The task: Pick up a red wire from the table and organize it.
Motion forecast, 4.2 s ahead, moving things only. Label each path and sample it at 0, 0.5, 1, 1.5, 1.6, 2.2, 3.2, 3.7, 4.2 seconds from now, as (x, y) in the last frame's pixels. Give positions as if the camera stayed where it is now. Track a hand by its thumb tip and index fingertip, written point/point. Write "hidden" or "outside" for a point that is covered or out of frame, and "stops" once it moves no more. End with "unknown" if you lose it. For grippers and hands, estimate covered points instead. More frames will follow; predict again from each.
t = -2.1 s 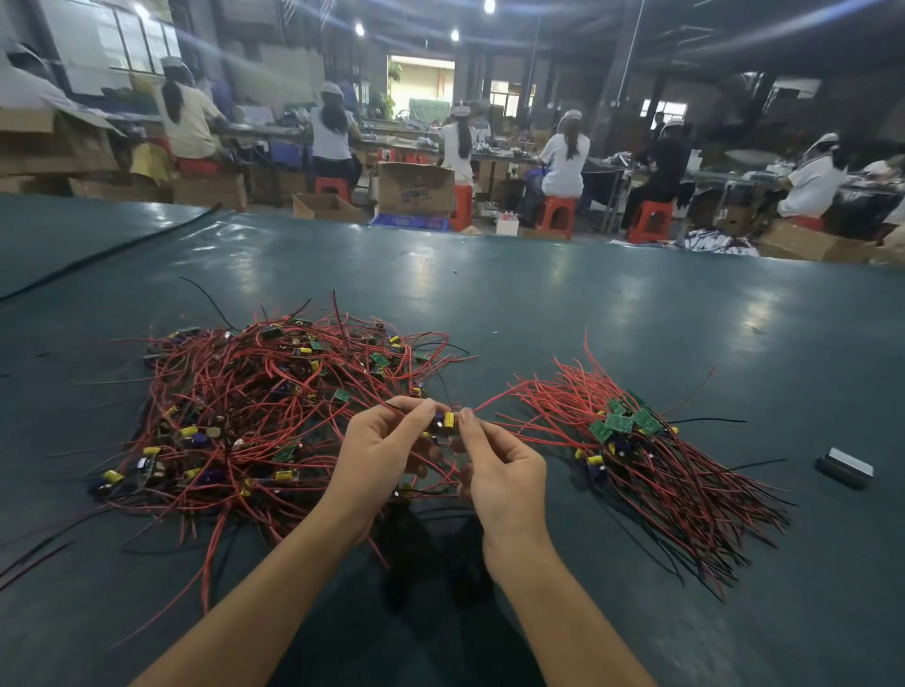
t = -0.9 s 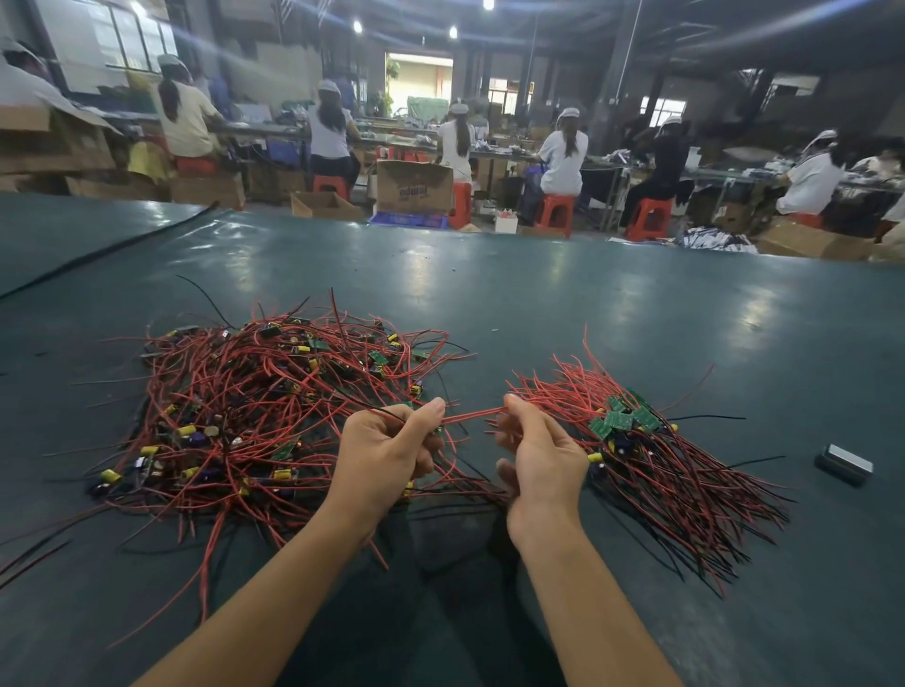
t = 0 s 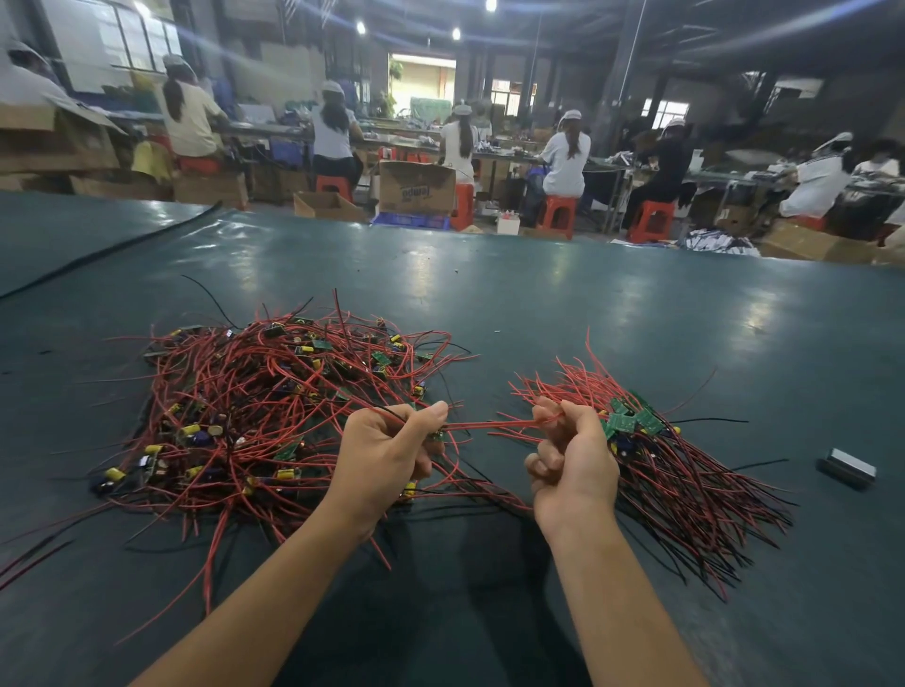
small circuit board with red and black wires: (421, 425) (422, 418) (429, 425) (430, 421) (429, 420) (374, 383) (425, 425) (416, 425) (397, 413)
left hand: (439, 401)/(432, 459) (443, 397)/(445, 446) (449, 402)/(444, 451) (450, 404)/(451, 447) (450, 402)/(455, 436) (371, 357)/(392, 362) (466, 410)/(472, 447) (451, 411)/(433, 469) (419, 394)/(403, 454)
right hand: (553, 409)/(536, 405) (490, 393)/(470, 413) (472, 404)/(463, 417) (550, 404)/(544, 402) (552, 400)/(545, 401) (573, 374)/(501, 388) (449, 412)/(428, 418) (484, 400)/(482, 415) (521, 394)/(522, 388)

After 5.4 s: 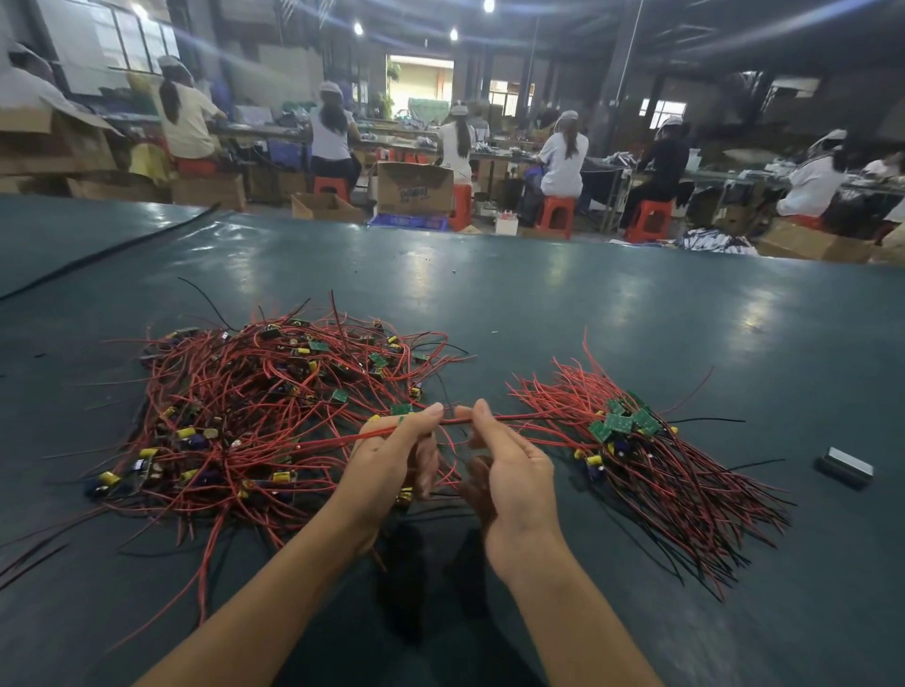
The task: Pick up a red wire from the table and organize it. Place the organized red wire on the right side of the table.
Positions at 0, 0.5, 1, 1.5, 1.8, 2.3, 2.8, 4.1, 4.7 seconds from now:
small circuit board with red and black wires: (417, 425) (410, 419) (478, 402) (626, 411) (623, 419) (621, 415) (616, 423) stops
small circuit board with red and black wires: (403, 496) (403, 496) hidden hidden hidden (394, 487) (399, 395) (445, 432) (456, 443)
left hand: (444, 408)/(428, 471) (438, 406)/(412, 460) (469, 406)/(482, 491) (445, 424)/(435, 453) (434, 454)/(425, 419) (405, 503)/(415, 482) (406, 388)/(407, 381) (431, 408)/(432, 416) (437, 425)/(457, 432)
right hand: (465, 401)/(447, 410) (528, 382)/(504, 394) (490, 390)/(471, 402) (626, 405)/(624, 409) (632, 404)/(616, 407) (622, 400)/(587, 395) (508, 382)/(474, 425) (488, 396)/(475, 430) (507, 392)/(482, 412)

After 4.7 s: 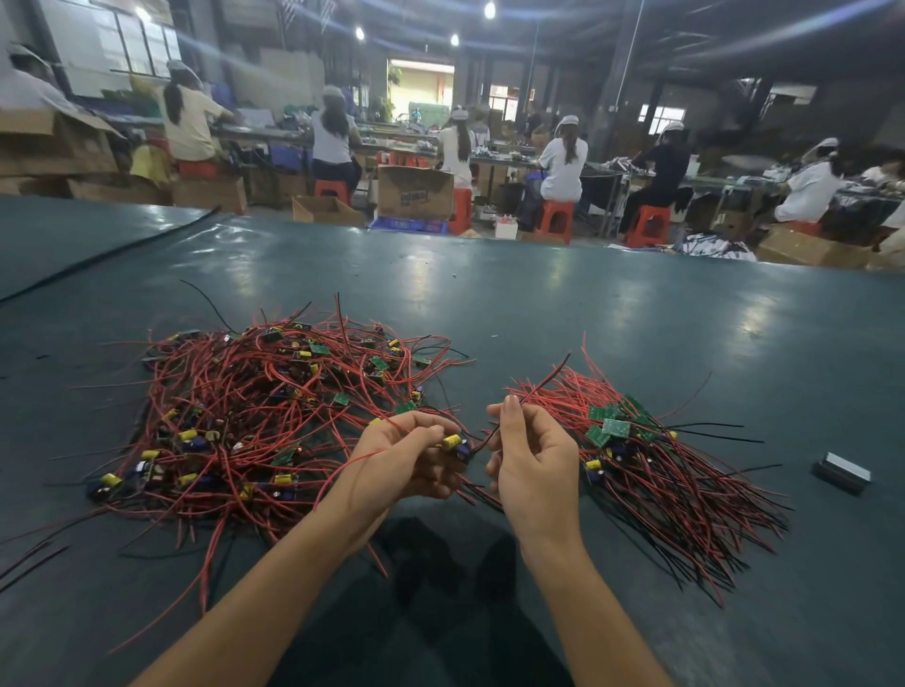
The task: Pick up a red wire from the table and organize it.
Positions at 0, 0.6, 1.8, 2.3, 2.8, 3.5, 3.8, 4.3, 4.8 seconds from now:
small circuit board with red and black wires: (457, 446) (451, 449) (427, 426) (423, 421) (423, 425) (430, 427) (423, 427) (414, 420) (394, 405)
left hand: (437, 429)/(458, 435) (466, 425)/(446, 442) (455, 406)/(464, 448) (448, 401)/(459, 448) (449, 405)/(460, 451) (451, 404)/(474, 443) (446, 403)/(459, 452) (438, 396)/(453, 442) (408, 383)/(429, 394)
right hand: (508, 396)/(482, 415) (457, 421)/(447, 444) (492, 402)/(487, 421) (541, 403)/(532, 408) (558, 407)/(546, 418) (449, 415)/(434, 431) (506, 401)/(492, 406) (545, 401)/(535, 400) (541, 401)/(535, 403)

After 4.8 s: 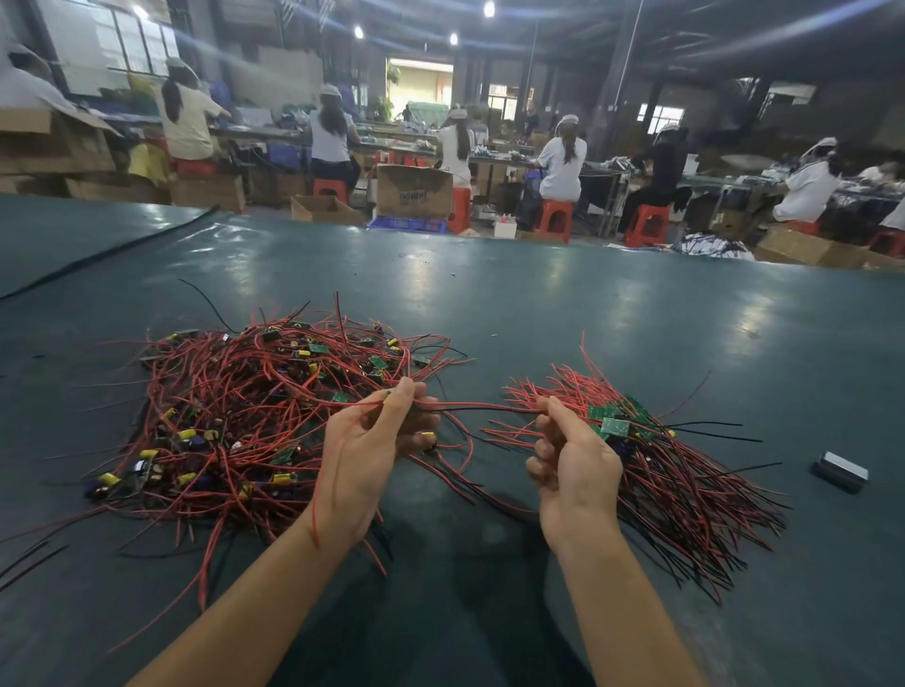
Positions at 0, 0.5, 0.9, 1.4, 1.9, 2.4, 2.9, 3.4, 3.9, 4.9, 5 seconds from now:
small circuit board with red and black wires: (393, 404) (403, 404) (436, 423) (449, 428) (436, 429) (426, 423) (413, 428) (398, 418) (385, 411) stops
left hand: (407, 382)/(428, 393) (402, 382)/(407, 404) (448, 399)/(462, 404) (446, 408)/(463, 406) (460, 405)/(468, 450) (460, 416)/(459, 453) (451, 405)/(448, 454) (429, 399)/(416, 451) (416, 394)/(397, 445) stops
right hand: (540, 400)/(534, 403) (545, 400)/(516, 407) (483, 394)/(461, 413) (457, 413)/(435, 419) (446, 418)/(433, 431) (463, 408)/(445, 420) (446, 415)/(439, 430) (512, 396)/(513, 405) (513, 393)/(507, 398) (526, 391)/(534, 410) (527, 391)/(534, 408)

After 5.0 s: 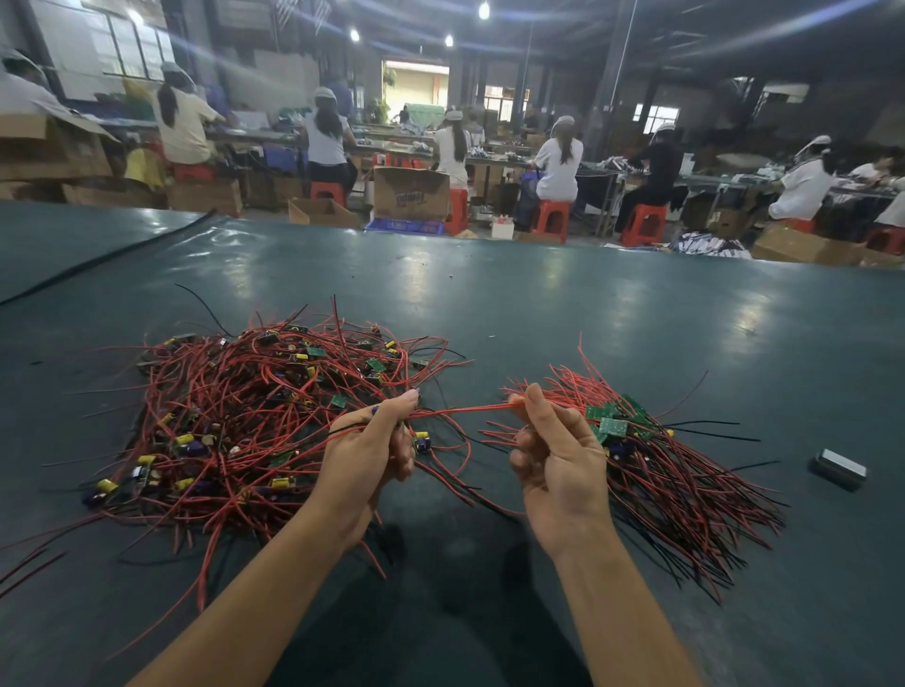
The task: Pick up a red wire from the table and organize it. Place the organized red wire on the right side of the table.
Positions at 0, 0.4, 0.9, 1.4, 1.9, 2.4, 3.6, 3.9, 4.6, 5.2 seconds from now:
small circuit board with red and black wires: (382, 414) (429, 426) (405, 420) (407, 421) (418, 411) (424, 441) (596, 415) (596, 438) stops
small circuit board with red and black wires: (421, 442) (421, 442) (421, 442) (421, 442) (421, 442) (421, 442) (421, 442) (420, 443) (476, 419) (414, 403)
left hand: (418, 394)/(402, 451) (435, 396)/(440, 462) (414, 394)/(408, 456) (416, 398)/(404, 449) (439, 393)/(423, 459) (443, 459)/(418, 451) (402, 447)/(405, 410) (399, 454)/(400, 431) (421, 420)/(438, 438) (388, 392)/(413, 395)
right hand: (526, 392)/(533, 409) (458, 408)/(456, 413) (499, 396)/(484, 400) (539, 385)/(517, 413) (548, 392)/(514, 408) (421, 422)/(420, 452) (581, 400)/(595, 386) (431, 428)/(423, 409) (466, 417)/(466, 388) (422, 435)/(425, 418)

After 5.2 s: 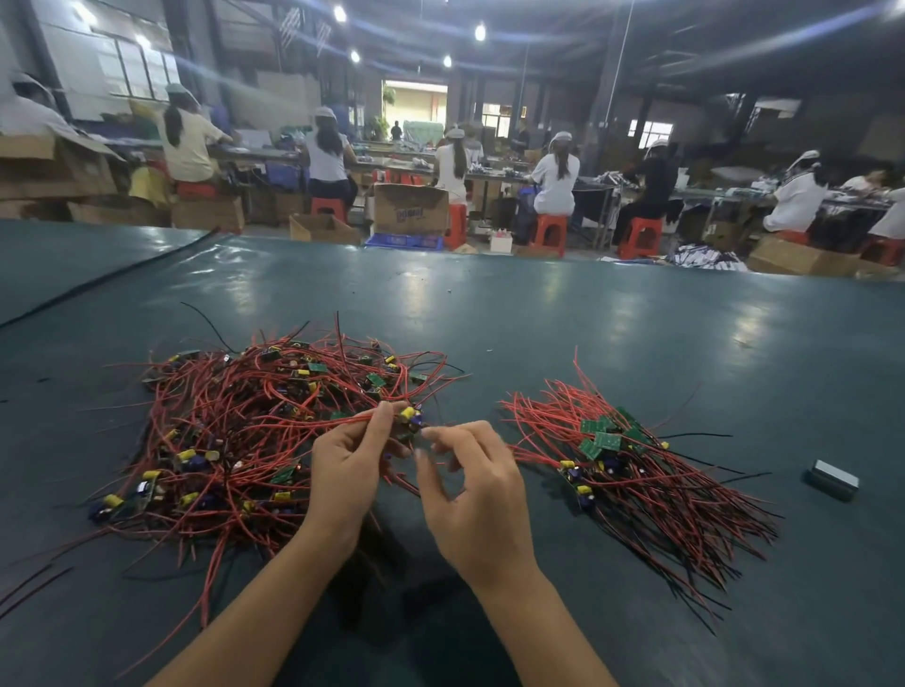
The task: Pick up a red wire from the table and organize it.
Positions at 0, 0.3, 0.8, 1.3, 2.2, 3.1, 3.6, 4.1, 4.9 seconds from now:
small circuit board with red and black wires: (412, 418) (421, 425) (430, 447) (430, 448) (424, 458) (424, 447) (425, 462) (413, 444) (445, 473)
left hand: (387, 407)/(411, 409) (398, 411)/(421, 413) (430, 431)/(441, 459) (436, 425)/(448, 456) (436, 434)/(436, 475) (434, 423)/(434, 467) (447, 444)/(428, 483) (422, 412)/(430, 458) (453, 410)/(459, 479)
right hand: (420, 449)/(423, 432) (438, 428)/(415, 461) (439, 433)/(424, 446) (436, 438)/(423, 440) (519, 415)/(514, 416) (437, 427)/(418, 451) (517, 424)/(512, 431) (527, 417)/(515, 417) (437, 431)/(422, 458)

